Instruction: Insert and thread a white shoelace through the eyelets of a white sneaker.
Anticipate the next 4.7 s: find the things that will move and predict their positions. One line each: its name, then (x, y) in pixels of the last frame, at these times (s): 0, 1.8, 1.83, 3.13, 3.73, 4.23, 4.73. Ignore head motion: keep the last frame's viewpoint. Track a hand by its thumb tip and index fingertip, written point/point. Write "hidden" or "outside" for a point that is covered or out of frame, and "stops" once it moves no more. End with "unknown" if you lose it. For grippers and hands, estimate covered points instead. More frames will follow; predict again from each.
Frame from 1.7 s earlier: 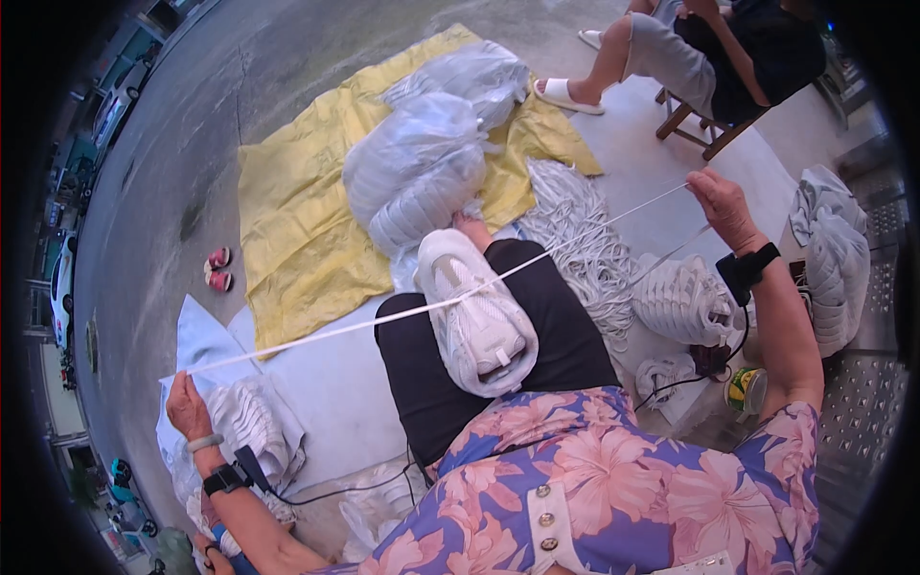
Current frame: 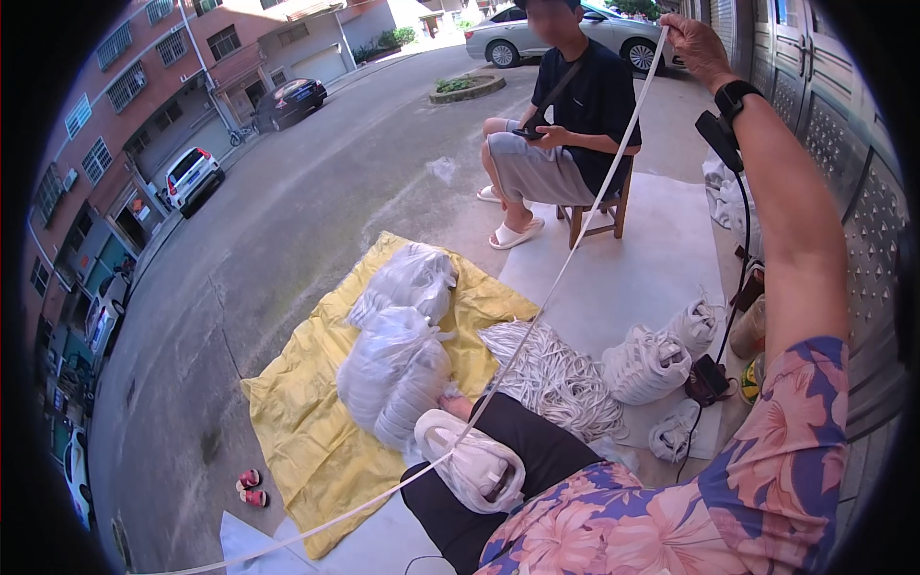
white shoelace: (457, 446) (456, 447) (456, 448) (436, 463) (446, 463) (434, 452) (435, 451)
left hand: (140, 561)/(146, 566) (465, 465)/(463, 465) (465, 466)/(463, 465) (421, 461)/(427, 460) (441, 469)/(446, 473) (440, 462)/(446, 468) (447, 462)/(447, 466)
right hand: (664, 28)/(658, 20) (465, 436)/(466, 436) (466, 437)/(466, 436) (447, 466)/(449, 463) (476, 457)/(463, 461) (476, 447)/(453, 447) (469, 447)/(450, 446)

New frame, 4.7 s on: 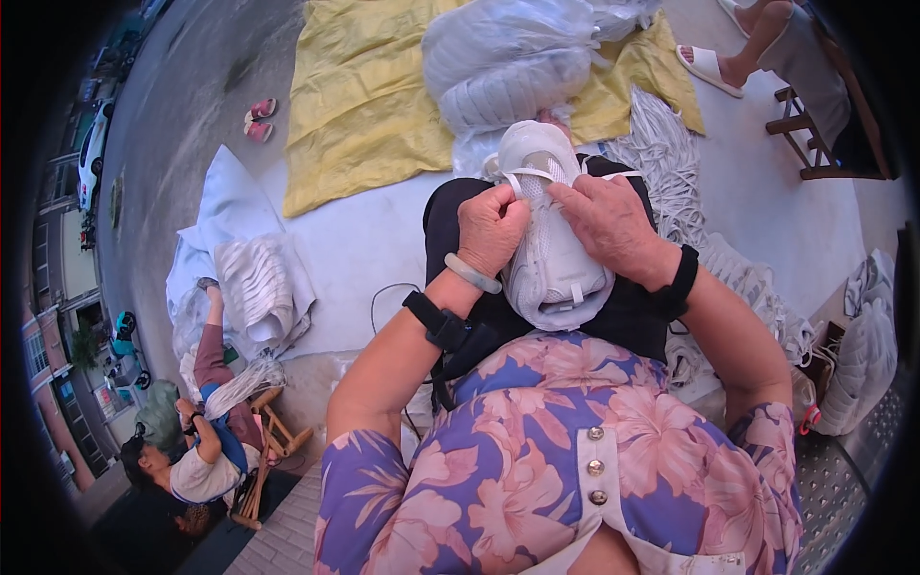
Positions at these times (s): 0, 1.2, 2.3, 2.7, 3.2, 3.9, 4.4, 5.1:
white sneaker: (549, 230) (550, 221) (531, 235) (545, 232) (551, 233) (551, 240) stops
white shoelace: (526, 181) (545, 181) (519, 200) (535, 197) (529, 190) (552, 223) (550, 220) (543, 213)
left hand: (527, 205)/(522, 209) (533, 222)/(523, 208) (498, 240)/(497, 223) (514, 233)/(516, 226) (515, 223)/(533, 223) (536, 235)/(517, 206) (519, 199)/(526, 184) (487, 188)/(492, 179)
right hand: (574, 215)/(554, 194) (552, 216)/(564, 180) (525, 234)/(541, 190) (539, 231)/(555, 188) (545, 230)/(544, 220) (687, 313)/(700, 313) (631, 246)/(625, 268) (783, 332)/(785, 340)

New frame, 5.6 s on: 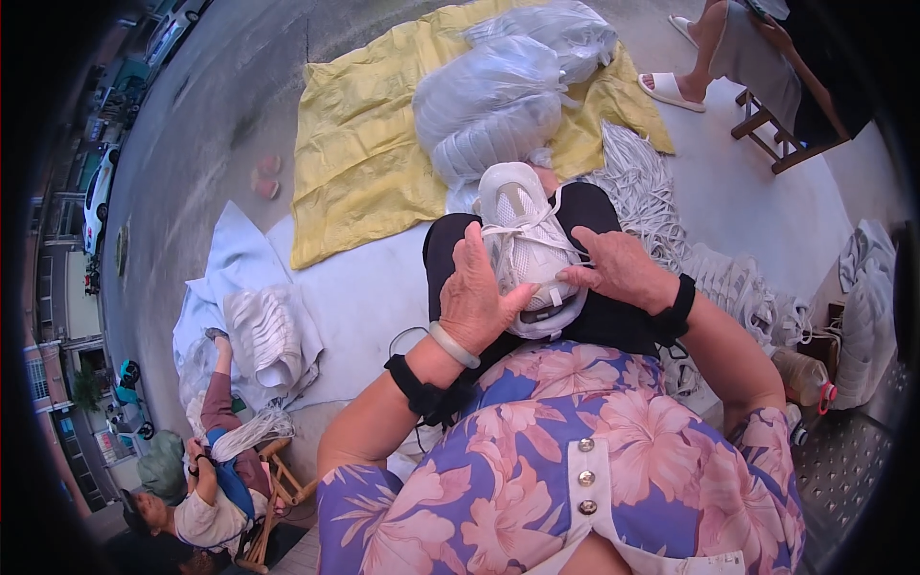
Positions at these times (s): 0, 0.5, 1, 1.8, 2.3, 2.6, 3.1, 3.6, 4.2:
left hand: (528, 289)/(473, 222) (524, 283)/(483, 230) (487, 250)/(483, 215) (497, 234)/(497, 242) (497, 249)/(482, 242) (505, 232)/(496, 226) (504, 241)/(506, 226) (529, 218)/(479, 175) (542, 242)/(483, 181)
right hand: (566, 275)/(589, 253) (548, 278)/(569, 261) (559, 274)/(587, 264) (577, 271)/(584, 277) (580, 278)/(589, 283) (618, 299)/(624, 310) (679, 349)/(681, 362) (631, 296)/(637, 270) (550, 263)/(544, 211)

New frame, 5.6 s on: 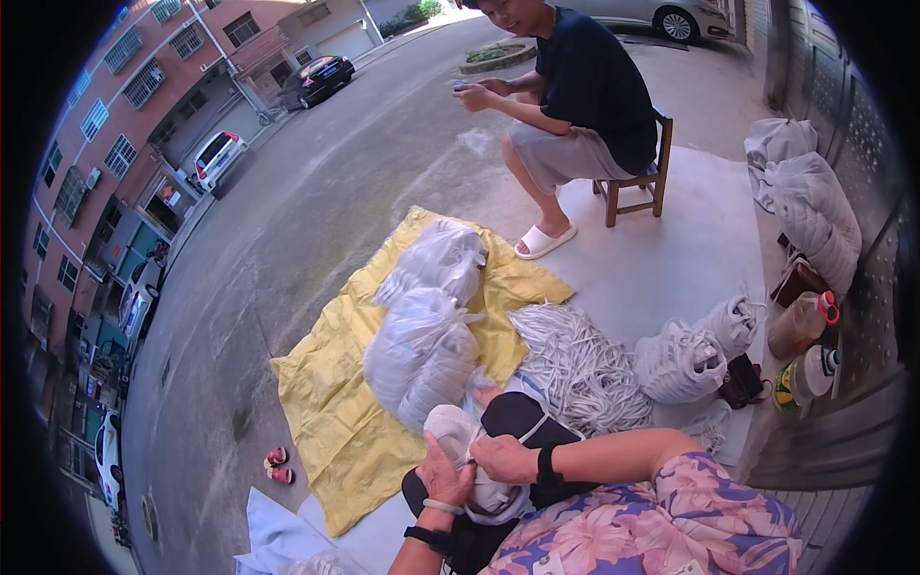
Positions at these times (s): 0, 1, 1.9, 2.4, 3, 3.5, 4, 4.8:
white shoelace: (471, 457) (464, 458) (463, 454) (455, 461) (458, 464) (455, 466) (458, 462) (460, 439)
left hand: (470, 467)/(424, 435) (459, 467)/(421, 437) (466, 464)/(464, 464) (357, 549)/(356, 554) (262, 556)/(269, 560) (248, 558)/(262, 562) (309, 539)/(323, 544) (446, 432)/(437, 408)
right hand: (485, 463)/(481, 456) (474, 462)/(471, 459) (472, 458)/(466, 455) (472, 461)/(472, 456) (472, 459)/(475, 455) (469, 460)/(472, 455) (480, 451)/(490, 450) (451, 419)/(444, 419)

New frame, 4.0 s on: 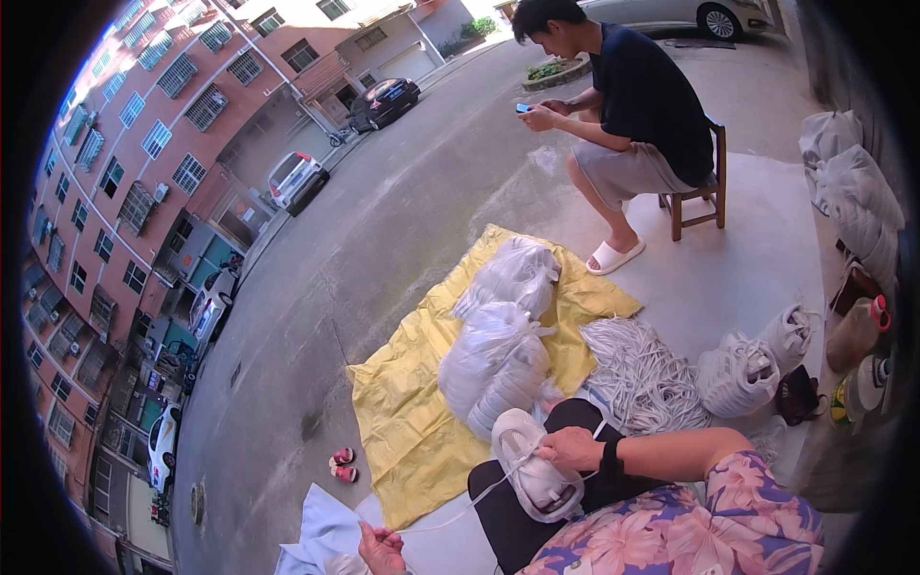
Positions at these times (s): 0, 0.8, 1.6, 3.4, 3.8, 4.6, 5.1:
white shoelace: (520, 461) (524, 435) (523, 444) (530, 465) (524, 467) (532, 475) (540, 477)
left hand: (367, 522)/(379, 529) (511, 427)/(506, 406) (518, 439)/(516, 409) (590, 487)/(586, 500) (571, 470)/(572, 489) (583, 494)/(578, 502) (587, 500)/(577, 507)
right hand: (543, 452)/(553, 453) (517, 415)/(511, 416) (522, 427)/(516, 431) (537, 440)/(541, 433) (511, 448)/(515, 431) (526, 456)/(522, 452) (529, 469)/(531, 467)

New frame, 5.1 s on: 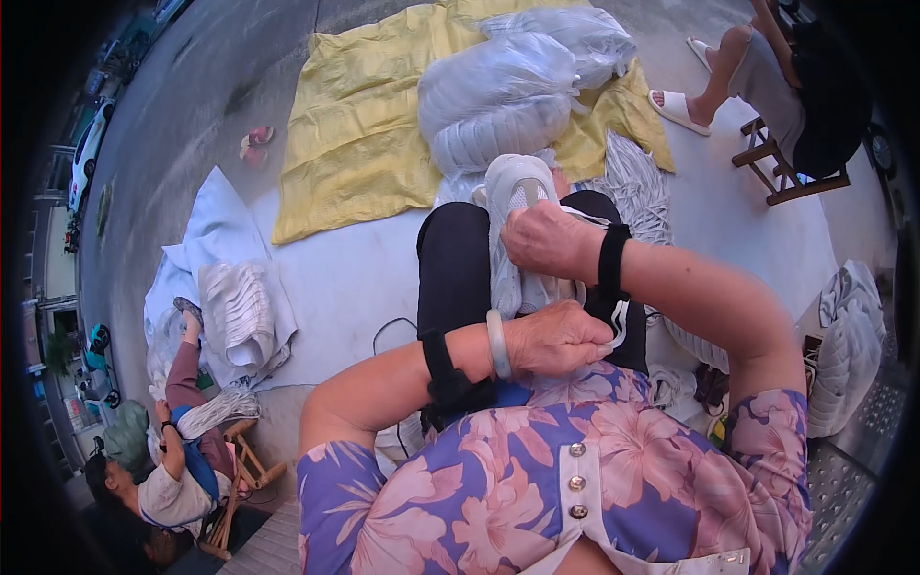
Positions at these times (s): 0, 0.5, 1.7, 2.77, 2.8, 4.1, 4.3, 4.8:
white shoelace: (543, 273) (542, 248) (548, 251) (548, 287) (548, 286) (528, 258) stops
left hand: (606, 354)/(582, 351) (612, 340)/(590, 344) (543, 306)/(540, 302) (555, 356)/(550, 353) (556, 353)/(551, 350) (557, 330)/(550, 328) stops
right hand: (523, 248)/(524, 245) (524, 217)/(534, 195) (548, 249)/(558, 236) (498, 254)/(502, 250) (499, 252)/(503, 247) (498, 225)/(499, 223) (497, 227)/(496, 220) (508, 233)/(504, 227)

